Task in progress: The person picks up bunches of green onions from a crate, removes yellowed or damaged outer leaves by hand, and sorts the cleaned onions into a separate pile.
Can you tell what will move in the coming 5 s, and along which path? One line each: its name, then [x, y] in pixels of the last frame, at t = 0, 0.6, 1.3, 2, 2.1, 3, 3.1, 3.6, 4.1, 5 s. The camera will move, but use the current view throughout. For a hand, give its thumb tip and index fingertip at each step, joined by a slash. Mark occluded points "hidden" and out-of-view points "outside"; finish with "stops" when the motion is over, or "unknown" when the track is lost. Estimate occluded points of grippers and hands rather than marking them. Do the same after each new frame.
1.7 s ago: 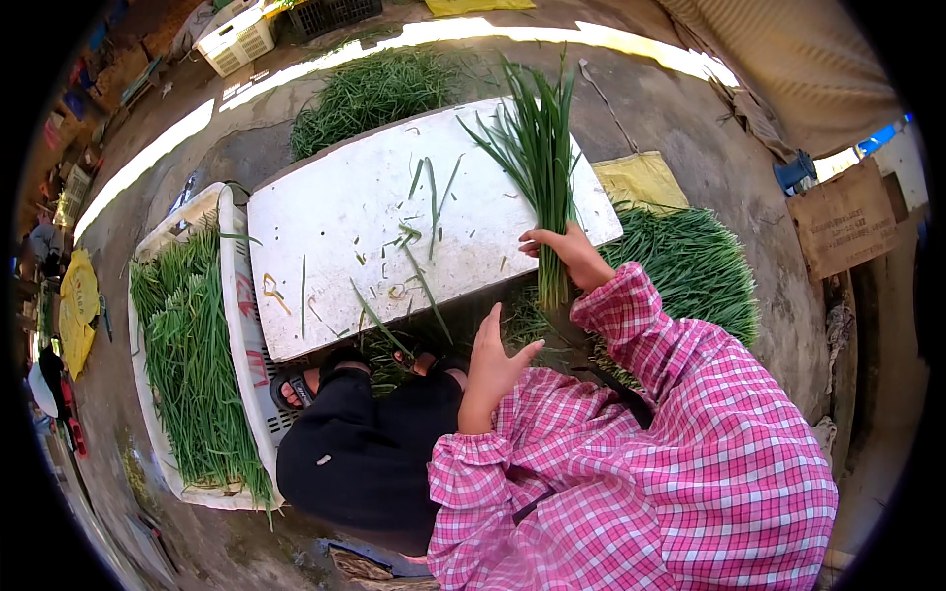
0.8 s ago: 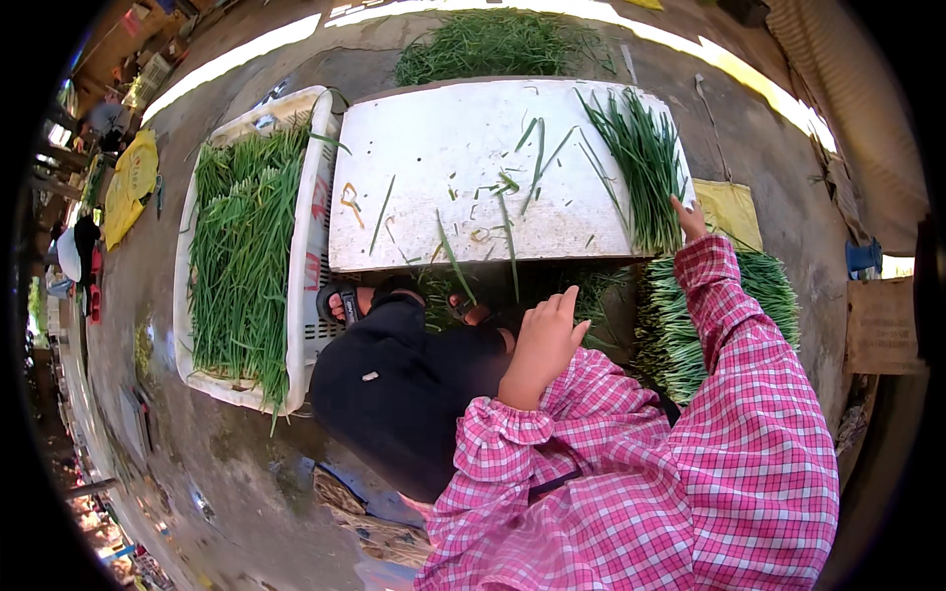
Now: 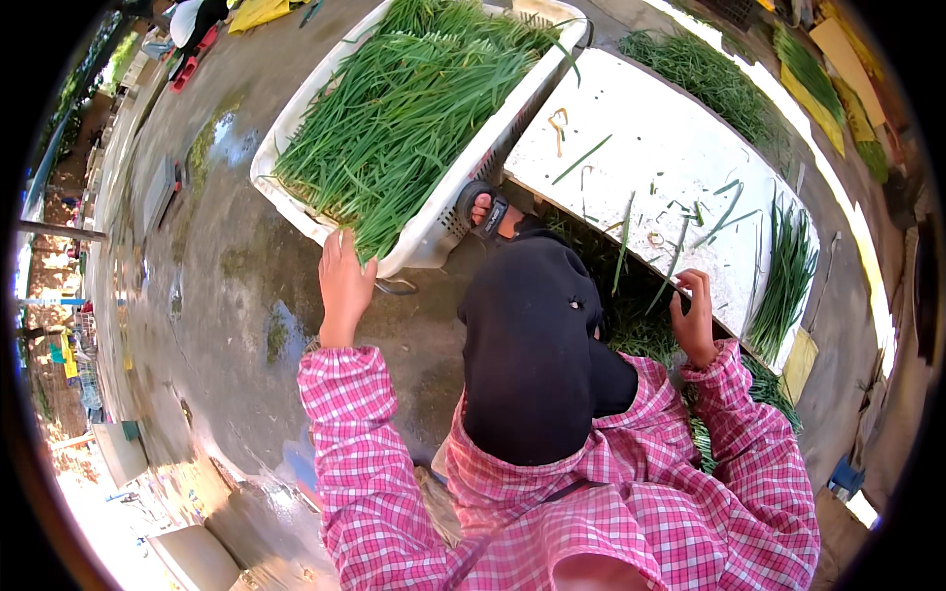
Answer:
left hand: [370, 259]/[351, 228] [398, 228]/[381, 201] [394, 210]/[379, 201] [386, 213]/[373, 206] [387, 211]/[373, 201] [397, 213]/[382, 193] [397, 215]/[382, 194] [398, 225]/[383, 206] [397, 225]/[384, 210] [401, 225]/[388, 213]
right hand: [681, 296]/[683, 277] [703, 336]/[707, 321] [665, 246]/[670, 238] [649, 246]/[655, 240] [650, 247]/[656, 241] [659, 154]/[662, 135] [610, 99]/[608, 75] [537, 103]/[508, 65] [540, 103]/[514, 60] [545, 100]/[525, 63]

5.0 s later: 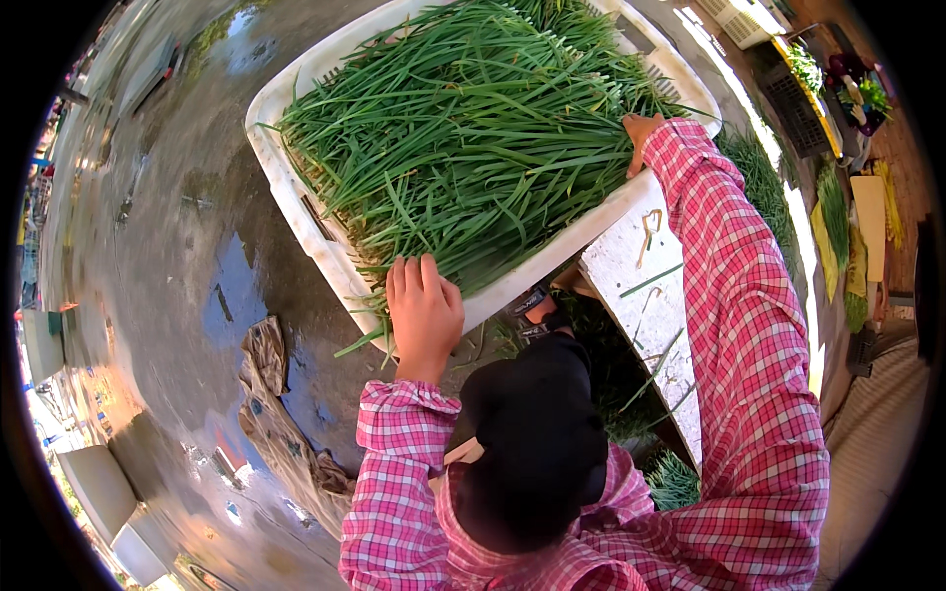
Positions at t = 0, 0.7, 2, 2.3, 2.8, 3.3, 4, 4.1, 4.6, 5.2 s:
large leafy green onion bunch: [550, 160] [547, 160] [563, 171] [567, 164] [573, 167] [568, 173] [579, 151] [576, 143] [589, 126] [697, 87]
right hand: [634, 178]/[627, 119] [637, 173]/[627, 132] [655, 162]/[637, 140] [658, 146]/[641, 125] [666, 162]/[636, 136] [669, 161]/[634, 124] [675, 148]/[631, 100] [677, 143]/[632, 95] [731, 122]/[690, 70] [872, 147]/[851, 90]

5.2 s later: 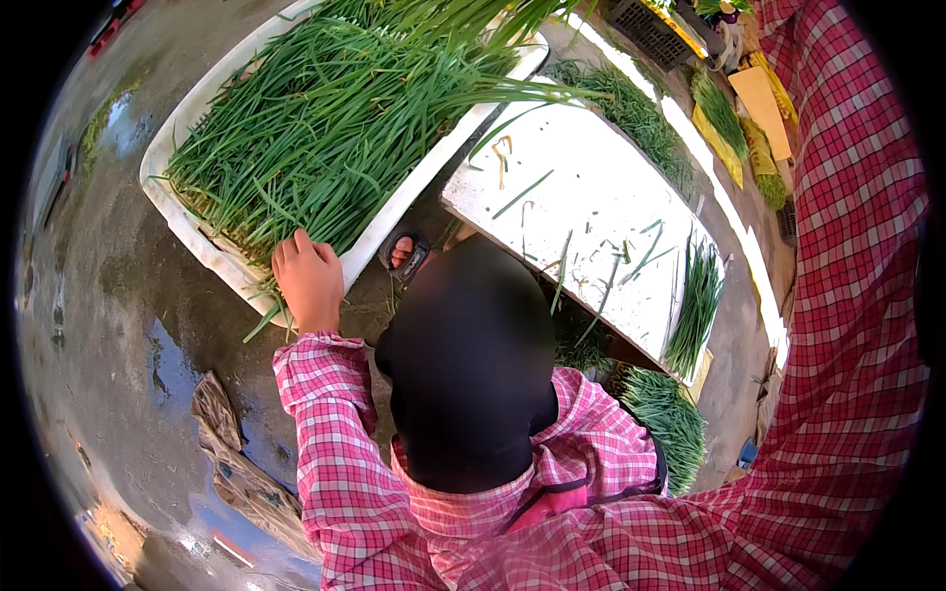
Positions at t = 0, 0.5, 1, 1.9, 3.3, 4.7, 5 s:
large leafy green onion bunch: [495, 15] [730, 87] [625, 233] stops
small bunch of a few green onions: [480, 92] [480, 92] [480, 92] [465, 115] [800, 345] [767, 341] [782, 362]
left hand: [314, 244]/[306, 241] [315, 242]/[306, 236] [313, 245]/[303, 239] [312, 247]/[304, 243] [679, 367]/[671, 347] [621, 358]/[632, 339] [623, 364]/[635, 349]
right hand: outside [731, 155]/[728, 154] [615, 274]/[636, 275] [538, 130]/[541, 118] [718, 318]/[707, 306] [685, 335]/[666, 327] [709, 329]/[690, 320]

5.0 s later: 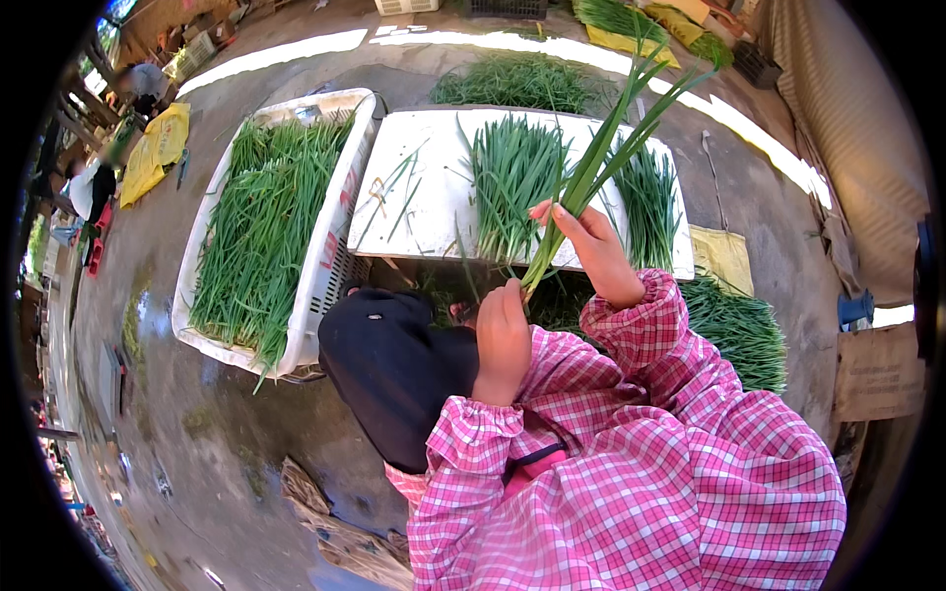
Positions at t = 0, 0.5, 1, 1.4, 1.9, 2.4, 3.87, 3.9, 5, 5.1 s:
small bunch of a few green onions: [584, 180] [578, 182] [593, 198] [545, 221] [548, 215] [540, 205] [499, 213] [500, 213] [487, 224] [490, 222]
left hand: [517, 299]/[514, 279] [529, 300]/[531, 279] [529, 285]/[548, 283] [528, 290]/[555, 281] [549, 298]/[558, 303] [519, 304]/[517, 280] [518, 289]/[515, 272] [520, 285]/[515, 270] [526, 278]/[542, 278] [526, 277]/[542, 275]
right hand: [556, 214]/[535, 219] [574, 196]/[555, 202] [626, 178]/[604, 190] [585, 217]/[562, 227] [590, 217]/[570, 232] [623, 187]/[600, 195] [569, 223]/[552, 217] [569, 224]/[552, 218] [538, 256]/[534, 243] [538, 256]/[536, 248]

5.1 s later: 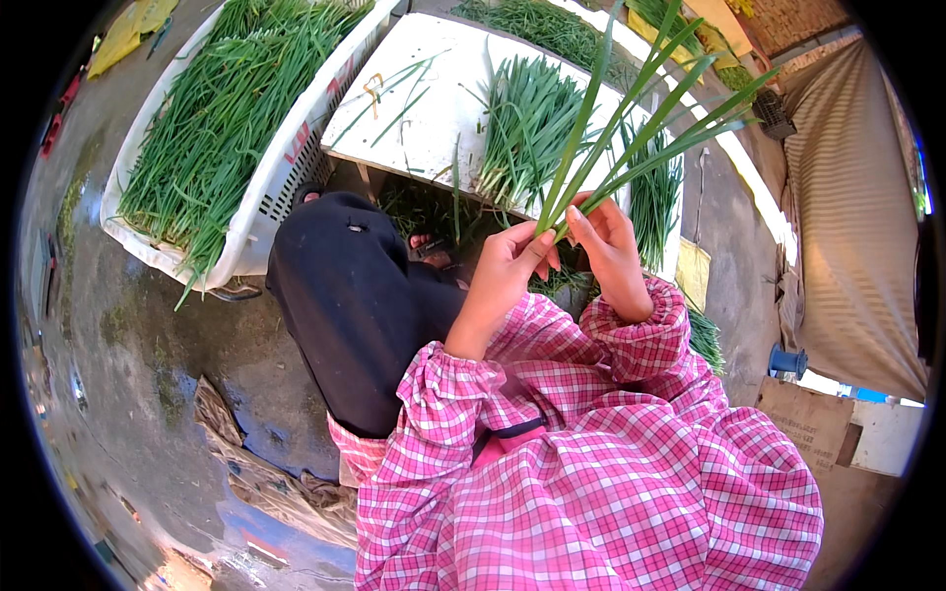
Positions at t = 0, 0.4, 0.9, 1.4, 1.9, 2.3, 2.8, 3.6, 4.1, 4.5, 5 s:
small bunch of a few green onions: [599, 163] [591, 160] [618, 192] [626, 199] [610, 186] [600, 171] [596, 177] [517, 157] [438, 118] [416, 124] [415, 131]
left hand: [553, 232]/[564, 234] [538, 229]/[548, 227] [550, 244]/[552, 248] [540, 252]/[534, 260] [525, 246]/[522, 250] [514, 233]/[509, 240] [514, 237]/[505, 238] [489, 219]/[485, 232] [462, 208]/[462, 225] [450, 210]/[451, 225] [451, 214]/[453, 223]
right hand: [573, 213]/[568, 204] [548, 231]/[547, 218] [666, 192]/[648, 173] [709, 196]/[696, 189] [707, 188]/[697, 178] [703, 186]/[708, 186] [702, 203]/[702, 189] [733, 192]/[732, 189] [537, 229]/[544, 223] [478, 186]/[504, 188] [504, 195]/[527, 193]

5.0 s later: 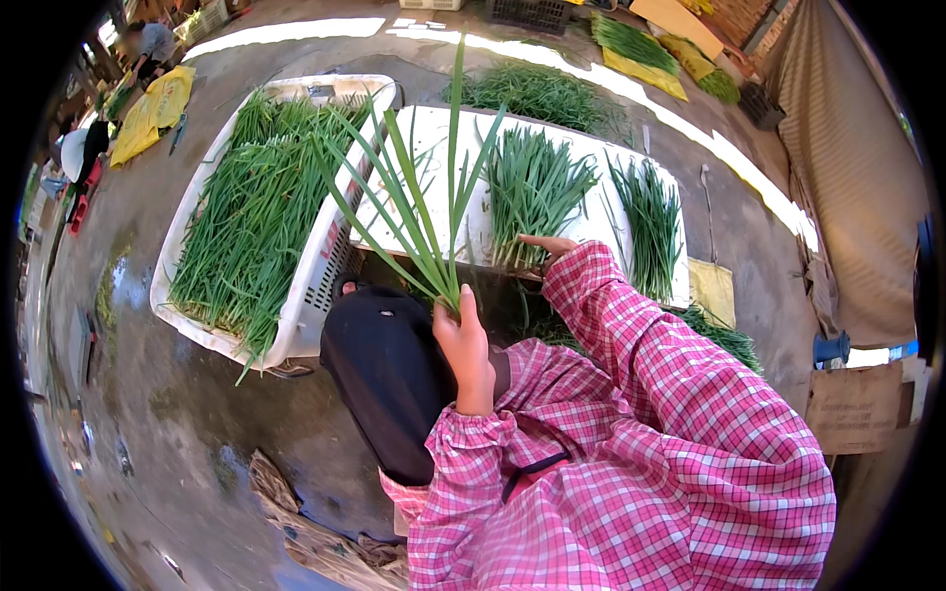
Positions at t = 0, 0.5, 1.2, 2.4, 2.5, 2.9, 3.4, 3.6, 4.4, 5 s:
large leafy green onion bunch: [529, 199] [528, 194] [531, 188] [598, 132] [591, 132] [579, 136] [529, 143] [502, 152] [445, 197] [434, 201]
small bunch of a few green onions: [421, 225] [437, 193] [492, 195] [482, 179] [490, 184] [500, 153] stops
left hand: [462, 289]/[466, 296] [485, 254]/[482, 260] [527, 270]/[508, 265] [517, 246]/[489, 243] [518, 257]/[490, 249] [508, 233]/[495, 224] [552, 244]/[536, 199] [545, 263]/[531, 210] [481, 227]/[461, 204] [467, 225]/[452, 186]
right hand: [518, 260]/[540, 255] [528, 251]/[550, 245] [539, 261]/[538, 261] [645, 189]/[644, 202] [641, 195]/[639, 205] [606, 230]/[600, 208] [544, 256]/[564, 232] [539, 264]/[559, 227] [538, 285]/[538, 251] [539, 291]/[537, 262]

